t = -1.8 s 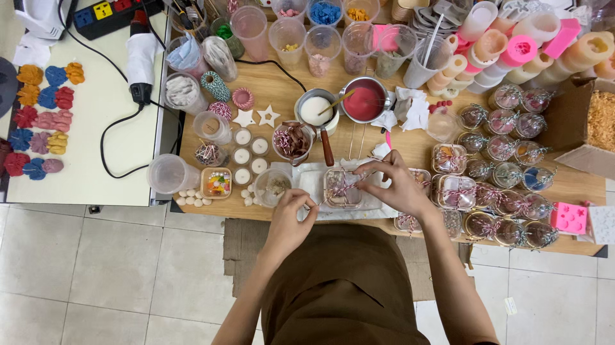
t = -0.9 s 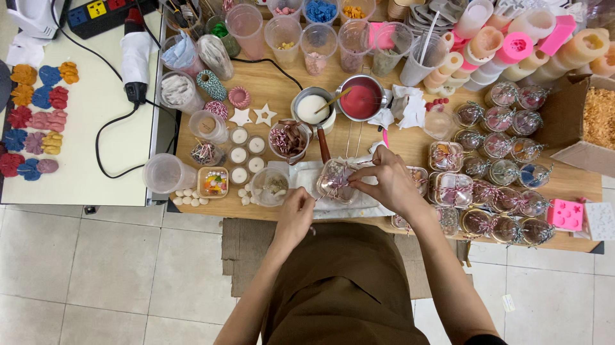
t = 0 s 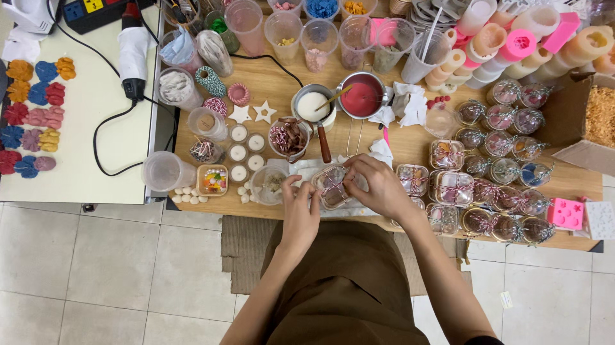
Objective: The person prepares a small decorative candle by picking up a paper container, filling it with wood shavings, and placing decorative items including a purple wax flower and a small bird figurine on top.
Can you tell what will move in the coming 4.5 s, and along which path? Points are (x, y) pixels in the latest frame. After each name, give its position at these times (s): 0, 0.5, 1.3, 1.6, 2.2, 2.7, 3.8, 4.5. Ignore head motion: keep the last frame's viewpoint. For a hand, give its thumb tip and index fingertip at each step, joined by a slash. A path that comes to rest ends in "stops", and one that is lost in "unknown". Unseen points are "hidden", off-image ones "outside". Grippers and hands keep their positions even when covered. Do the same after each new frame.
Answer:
left hand: (317, 192)/(314, 191) (318, 195)/(314, 193) (327, 197)/(320, 199) (331, 188)/(329, 194) (336, 188)/(339, 181) (332, 186)/(336, 178) (336, 188)/(340, 181) (336, 187)/(340, 181)
right hand: (349, 185)/(352, 180) (350, 185)/(352, 180) (347, 185)/(352, 182) (345, 186)/(351, 181) (353, 182)/(349, 178) (349, 177)/(343, 172) (344, 180)/(346, 171) (345, 186)/(338, 176)

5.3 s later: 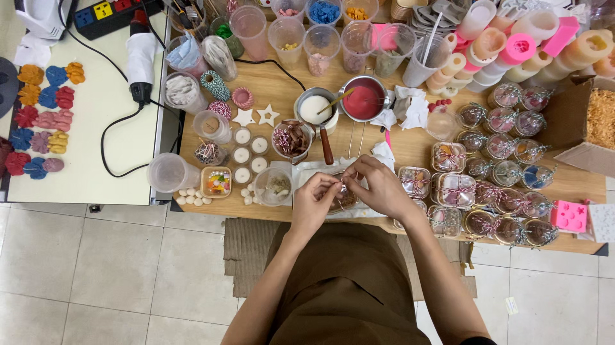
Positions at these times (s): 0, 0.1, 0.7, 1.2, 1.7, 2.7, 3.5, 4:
left hand: (339, 185)/(339, 184) (339, 186)/(339, 185) (342, 188)/(338, 188) (340, 188)/(338, 185) (341, 192)/(336, 189) (338, 192)/(335, 189) (332, 202)/(327, 201) (329, 203)/(325, 201)
right hand: (347, 182)/(349, 176) (349, 183)/(351, 177) (352, 187)/(353, 182) (351, 189)/(353, 184) (351, 195)/(350, 184) (349, 189)/(343, 177) (356, 182)/(361, 182) (361, 182)/(367, 181)

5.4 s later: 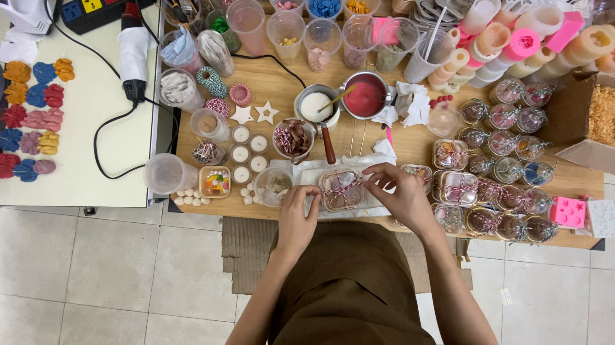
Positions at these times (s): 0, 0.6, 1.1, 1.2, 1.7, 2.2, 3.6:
square gift box with clear lid: (341, 190) (341, 190) (340, 188) (341, 187) (392, 176) (463, 171) (460, 221)
red and white twine: (341, 189) (340, 188) (340, 188) (340, 186) (389, 175) (461, 170) (460, 221)
right hand: (367, 186)/(367, 173) (347, 161)/(349, 147) (349, 218)/(339, 165) (348, 213)/(339, 164) (390, 204)/(401, 153) (456, 195)/(476, 149) (459, 242)/(476, 204)

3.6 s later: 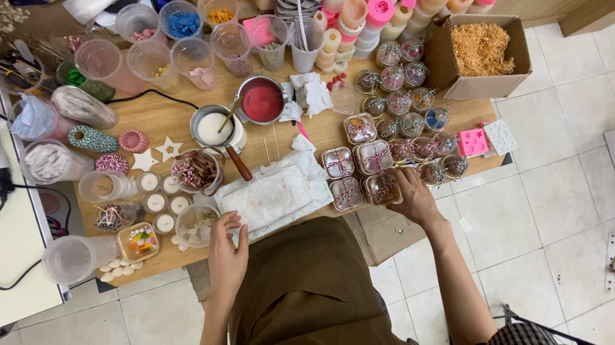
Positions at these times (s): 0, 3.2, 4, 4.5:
square paper container: hidden outside (311, 113) (307, 119)
stack of square paper containers: hidden outside (318, 119) (314, 120)
left hand: (244, 228)/(231, 213) (297, 190)/(296, 186) (286, 223)/(287, 214) (271, 245)/(270, 233)
right hand: (388, 208)/(387, 169) outside (306, 134)/(306, 127) (308, 132)/(308, 129)

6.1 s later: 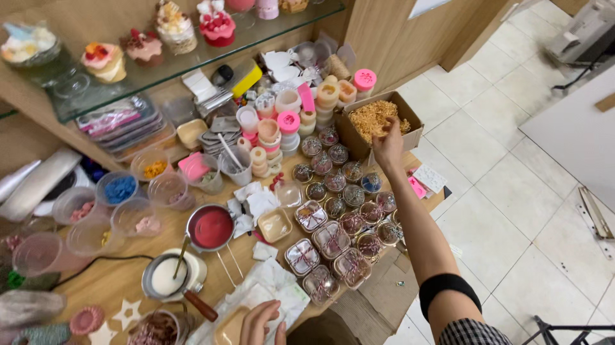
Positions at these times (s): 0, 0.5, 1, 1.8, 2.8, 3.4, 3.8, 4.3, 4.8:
square paper container: (232, 330) hidden hidden hidden outside outside outside outside outside
clump of wood shavings: hidden (370, 130) (379, 102) (198, 336) outside outside outside outside outside
right hand: (371, 138)/(380, 121) (359, 140)/(364, 129) (388, 98)/(377, 93) (206, 331)/(187, 321) outside outside stops

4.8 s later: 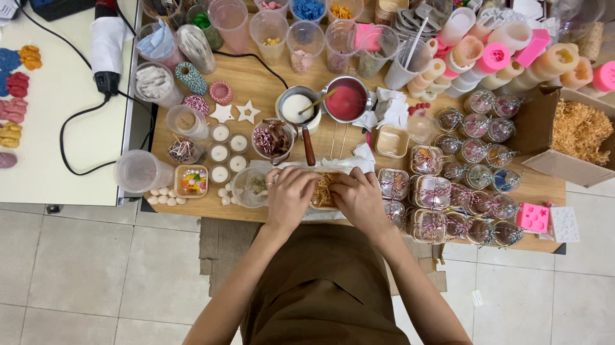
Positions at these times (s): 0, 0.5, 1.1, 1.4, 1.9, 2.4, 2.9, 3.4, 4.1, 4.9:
left hand: (315, 181)/(317, 177) (314, 197)/(318, 189) (327, 216)/(314, 199) (323, 218)/(319, 196) (324, 217)/(314, 202) (324, 218)/(320, 191) (333, 217)/(323, 192) (333, 223)/(325, 190) (321, 221)/(312, 192) (327, 226)/(316, 199)
right hand: (335, 196)/(333, 189) (348, 186)/(348, 178) (335, 198)/(331, 182) (339, 194)/(335, 178) (336, 196)/(339, 191) (348, 188)/(347, 181) (344, 187)/(342, 179) (340, 182)/(340, 174) (344, 186)/(341, 176) (333, 196)/(329, 188)

